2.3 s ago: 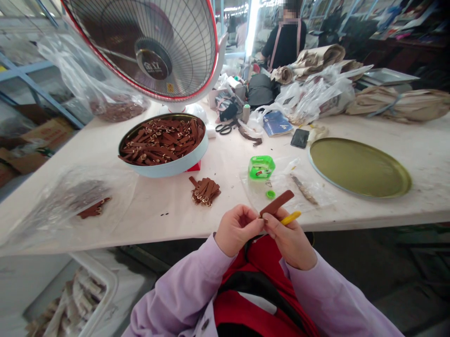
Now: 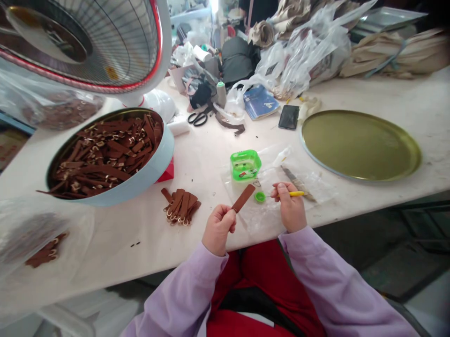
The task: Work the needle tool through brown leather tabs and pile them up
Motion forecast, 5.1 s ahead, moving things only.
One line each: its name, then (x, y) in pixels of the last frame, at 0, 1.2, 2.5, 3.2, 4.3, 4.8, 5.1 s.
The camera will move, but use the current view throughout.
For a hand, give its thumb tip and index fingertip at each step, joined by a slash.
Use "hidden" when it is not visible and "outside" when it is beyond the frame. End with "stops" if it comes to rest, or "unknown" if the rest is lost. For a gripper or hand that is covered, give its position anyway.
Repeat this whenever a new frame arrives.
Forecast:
yellow-handled needle tool: (290, 194) (311, 267) (244, 242) (277, 223) (264, 291) (263, 280) (265, 277)
brown leather tab: (243, 199) (255, 234) (169, 209) hidden hidden hidden hidden
brown leather tab: hidden hidden hidden hidden (255, 263) (252, 254) (252, 254)
left hand: (235, 211)/(231, 216) (242, 257)/(241, 258) (167, 218)/(165, 220) (142, 148)/(143, 144) (231, 296)/(226, 304) (231, 294)/(234, 301) (236, 295)/(230, 285)
right hand: (280, 185)/(274, 187) (297, 241)/(281, 246) (245, 227)/(231, 228) (255, 214)/(250, 210) (226, 288)/(236, 285) (231, 276)/(237, 273) (235, 275)/(240, 274)

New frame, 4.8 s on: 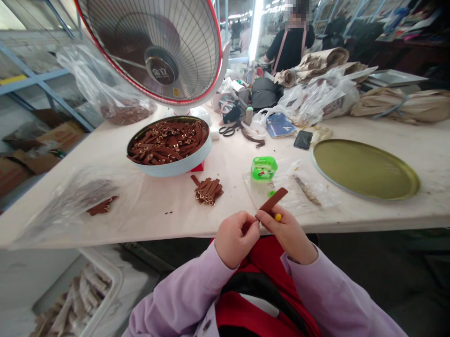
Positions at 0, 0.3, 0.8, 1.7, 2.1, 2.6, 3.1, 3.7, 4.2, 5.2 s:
yellow-handled needle tool: (278, 217) (279, 215) (276, 219) (283, 229) (283, 221) (284, 213) (295, 188) (299, 190) (306, 205) (267, 216)
brown leather tab: (272, 201) (272, 201) (272, 202) (281, 211) (274, 204) (263, 202) (257, 187) (264, 188) (274, 196) (261, 206)
left hand: (256, 224)/(257, 230) (260, 223)/(254, 222) (262, 223)/(253, 222) (263, 219)/(252, 223) (260, 220)/(252, 223) (254, 212)/(250, 216) (250, 195)/(248, 199) (259, 195)/(254, 200) (265, 207)/(260, 212) (247, 217)/(245, 217)
right hand: (257, 212)/(260, 216) (260, 211)/(262, 217) (258, 215)/(258, 219) (262, 217)/(260, 220) (261, 213)/(262, 221) (287, 197)/(275, 204) (301, 177)/(290, 184) (306, 179)/(295, 185) (317, 190)/(297, 199) (248, 216)/(250, 220)

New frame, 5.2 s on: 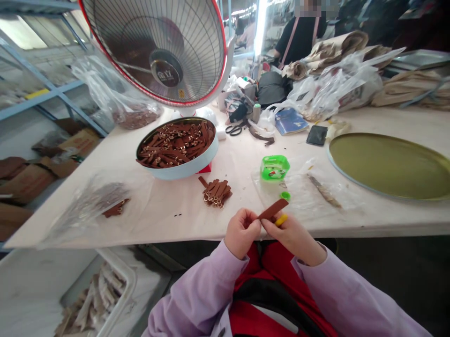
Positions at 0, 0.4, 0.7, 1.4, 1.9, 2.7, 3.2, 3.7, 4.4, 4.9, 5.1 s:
yellow-handled needle tool: (280, 221) (275, 213) (278, 204) (295, 219) (291, 231) (291, 223) (293, 223) (293, 227) (301, 233) (300, 228) (293, 229)
brown leather tab: (273, 210) (208, 190) hidden hidden hidden hidden hidden hidden hidden hidden hidden
brown leather tab: hidden hidden hidden (280, 199) (285, 213) (288, 206) (284, 207) (282, 208) (296, 216) (291, 213) (289, 213)
left hand: (259, 222)/(256, 222) (209, 191)/(206, 193) (185, 144)/(177, 149) (253, 201)/(248, 209) (267, 234)/(262, 243) (268, 225)/(267, 232) (269, 226)/(269, 234) (274, 234)/(266, 228) (275, 225)/(266, 229) (279, 230)/(269, 233) (277, 228)/(273, 226)
right hand: (259, 220)/(261, 224) (267, 202)/(263, 206) (269, 198)/(265, 202) (277, 208)/(266, 208) (268, 226)/(269, 230) (271, 218)/(268, 219) (274, 218)/(273, 222) (273, 223)/(269, 225) (280, 225)/(274, 225) (279, 224)/(280, 232) (273, 224)/(273, 229)

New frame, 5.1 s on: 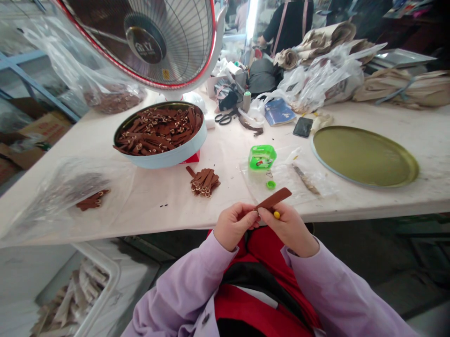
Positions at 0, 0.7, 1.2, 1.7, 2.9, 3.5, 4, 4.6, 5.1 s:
yellow-handled needle tool: (276, 214) (300, 178) (295, 178) (308, 187) (259, 205) hidden hidden (310, 266) (289, 212)
brown leather tab: (274, 199) (261, 180) (261, 176) (274, 183) (246, 190) hidden hidden hidden hidden
left hand: (262, 213)/(258, 213) (253, 187)/(251, 192) (254, 182)/(251, 187) (266, 193)/(262, 200) (230, 200)/(228, 202) (178, 172)/(176, 173) (165, 141)/(166, 138) (169, 135)/(172, 136) (251, 208)/(253, 202)
right hand: (258, 210)/(258, 215) (307, 167)/(295, 174) (298, 169)/(289, 176) (327, 171)/(309, 184) (244, 204)/(244, 203) unknown

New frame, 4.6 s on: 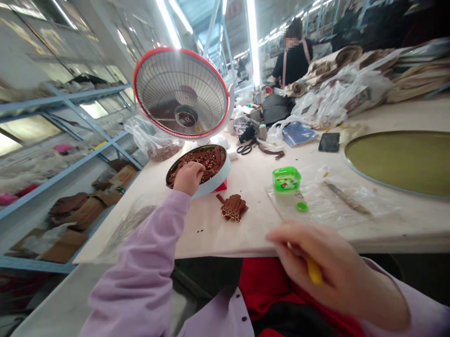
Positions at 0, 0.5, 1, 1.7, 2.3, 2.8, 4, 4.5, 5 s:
yellow-handled needle tool: (308, 262) (302, 226) (301, 225) (299, 223) (306, 237) (303, 224) (331, 204) (341, 224) (307, 230)
brown leather tab: hidden (272, 211) (292, 208) (288, 211) (297, 220) (290, 213) (293, 203) (294, 216) (286, 216)
left hand: (203, 173)/(205, 173) (267, 224)/(269, 219) (279, 228)/(278, 236) (279, 232)/(278, 233) (282, 231)/(276, 237) (280, 228)/(280, 231) (288, 214)/(286, 219) (286, 230)/(284, 232) (284, 234)/(277, 234)
right hand: (276, 257)/(267, 247) (279, 224)/(280, 230) (280, 220)/(277, 220) (281, 222)/(285, 227) (284, 229)/(281, 232) (284, 218)/(286, 224) (346, 186)/(328, 198) (357, 205)/(333, 218) (283, 227)/(289, 236)

